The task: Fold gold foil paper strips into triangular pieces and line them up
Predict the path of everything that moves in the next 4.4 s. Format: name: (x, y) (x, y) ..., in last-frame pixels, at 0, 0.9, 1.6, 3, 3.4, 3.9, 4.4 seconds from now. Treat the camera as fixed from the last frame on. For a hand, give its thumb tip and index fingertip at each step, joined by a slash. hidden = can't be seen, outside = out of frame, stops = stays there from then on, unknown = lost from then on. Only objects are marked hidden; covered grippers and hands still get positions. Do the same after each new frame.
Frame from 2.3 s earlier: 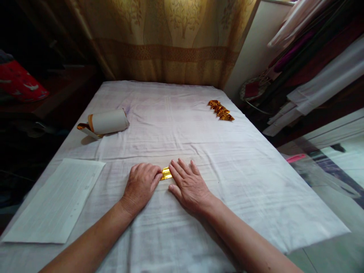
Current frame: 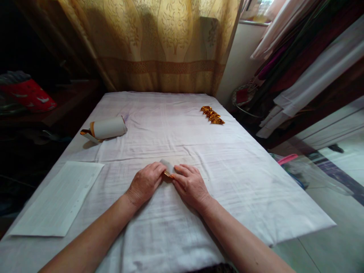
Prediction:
left hand: (162, 174)/(165, 173) (162, 180)/(167, 177) (167, 183)/(167, 182) (168, 183)/(167, 182) (167, 183)/(166, 182) (162, 179)/(166, 177) (161, 179)/(163, 179)
right hand: (174, 180)/(170, 176) (171, 182)/(165, 181) (174, 185)/(171, 185) (171, 181)/(171, 180) (176, 177)/(172, 179) (184, 169)/(175, 161) (182, 169)/(173, 162)

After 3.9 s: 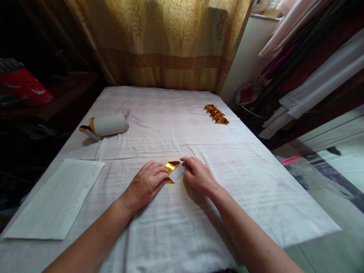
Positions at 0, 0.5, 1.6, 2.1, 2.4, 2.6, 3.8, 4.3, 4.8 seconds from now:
small folded gold foil piece: (173, 171) (173, 170) (169, 169) (169, 169) (169, 169) (170, 168) (167, 169) stops
left hand: (165, 179)/(170, 178) (165, 180)/(166, 179) (170, 178)/(163, 174) (173, 176)/(164, 171) (173, 176)/(164, 171) (172, 175)/(164, 171) (162, 178)/(163, 172) (162, 180)/(163, 172) (161, 174)/(164, 171)
right hand: (188, 170)/(179, 161) (186, 170)/(177, 162) (176, 172)/(173, 172) (175, 171)/(173, 172) (175, 172)/(174, 172) (177, 170)/(173, 171) (173, 179)/(172, 173) (169, 179)/(172, 173) (169, 174)/(172, 174)

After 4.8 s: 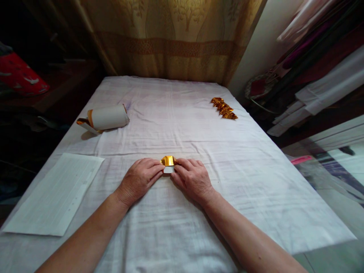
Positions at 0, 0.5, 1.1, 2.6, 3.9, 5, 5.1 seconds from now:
small folded gold foil piece: (168, 164) (168, 164) (168, 165) (177, 161) (175, 163) stops
left hand: (162, 172)/(165, 168) (162, 170)/(163, 169) (160, 166)/(160, 165) (174, 178)/(178, 164) (166, 181)/(172, 166) (164, 170)/(164, 167) (164, 168)/(165, 166)
right hand: (171, 172)/(174, 172) (177, 169)/(173, 169) (177, 164)/(177, 165) (177, 174)/(179, 157) (180, 176)/(179, 160) (181, 177)/(179, 165) (182, 174)/(179, 166)

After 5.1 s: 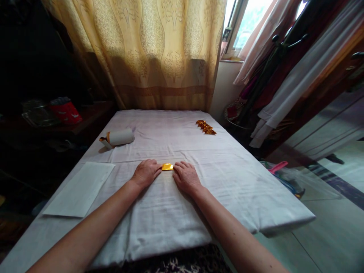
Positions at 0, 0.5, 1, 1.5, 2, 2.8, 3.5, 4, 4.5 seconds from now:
small folded gold foil piece: (167, 167) (165, 165) (163, 162) (164, 159) (165, 158) (162, 161) stops
left hand: (161, 170)/(161, 169) (158, 164)/(158, 168) (159, 159)/(156, 166) (160, 157)/(157, 168) (160, 158)/(161, 164) (158, 163)/(160, 162) stops
right hand: (174, 173)/(172, 169) (174, 164)/(172, 165) (170, 162)/(169, 165) (172, 158)/(170, 160) (172, 158)/(171, 163) (170, 161)/(167, 163) (172, 162)/(168, 161) (170, 162)/(167, 163) (170, 163)/(168, 166)

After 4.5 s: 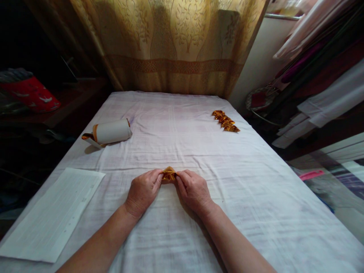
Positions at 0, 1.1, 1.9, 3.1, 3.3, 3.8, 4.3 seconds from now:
small folded gold foil piece: (169, 175) (174, 171) (232, 134) stops
curled white-backed gold foil sheet: hidden hidden hidden hidden hidden (112, 128) (155, 157)
left hand: (162, 174)/(165, 173) (166, 176)/(164, 173) (146, 159)/(148, 163) (128, 142)/(127, 136) (115, 133)/(105, 121) (112, 135)/(109, 126) (147, 157)/(149, 151)
right hand: (178, 176)/(175, 179) (187, 171)/(184, 172) (241, 137)/(240, 136) (230, 148)/(230, 142) (229, 148)/(227, 144) (228, 148)/(224, 147) (228, 149)/(223, 147)

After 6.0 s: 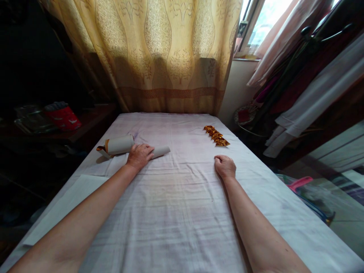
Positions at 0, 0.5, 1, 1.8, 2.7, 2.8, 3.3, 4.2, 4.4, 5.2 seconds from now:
curled white-backed gold foil sheet: (158, 153) (158, 153) (158, 157) (170, 160) (171, 167) (172, 171) (176, 186) stops
curled white-backed gold foil sheet: (158, 152) (157, 149) (156, 155) (135, 138) (120, 144) stops
left hand: (153, 155)/(153, 151) (153, 153)/(153, 150) (150, 158)/(153, 155) (126, 136)/(134, 133) (140, 164)/(146, 153) (153, 175)/(162, 164) (175, 196)/(177, 180) (168, 183)/(171, 181) (168, 180)/(169, 176) (168, 182)/(167, 181)
right hand: (217, 158)/(214, 158) (217, 158)/(214, 158) (194, 160)/(192, 157) (180, 161)/(178, 156) (182, 170)/(180, 162) (182, 172)/(180, 163) (184, 184)/(181, 178) (182, 184)/(183, 188) (182, 181)/(183, 181) (184, 182)/(183, 179)

